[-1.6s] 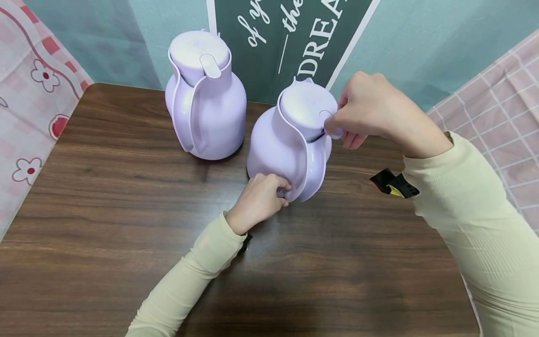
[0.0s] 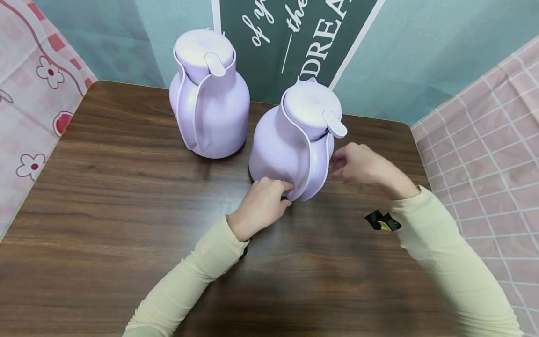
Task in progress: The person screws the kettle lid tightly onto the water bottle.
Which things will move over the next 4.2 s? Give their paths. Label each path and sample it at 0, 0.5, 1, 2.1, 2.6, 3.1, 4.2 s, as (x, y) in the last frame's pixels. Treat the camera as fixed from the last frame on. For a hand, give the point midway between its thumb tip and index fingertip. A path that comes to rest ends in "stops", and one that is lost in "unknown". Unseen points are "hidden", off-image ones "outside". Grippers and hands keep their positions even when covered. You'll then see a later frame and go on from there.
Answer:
lavender thermos kettle with lid: (293, 145) (293, 145) (293, 145) (287, 132) (287, 123) (287, 116) (287, 107)
left hand: (298, 197) (298, 198) (295, 200) (281, 192) (285, 173) (283, 165) (286, 154)
right hand: (337, 173) (327, 183) (324, 181) (315, 172) (310, 167) (306, 158) (307, 148)

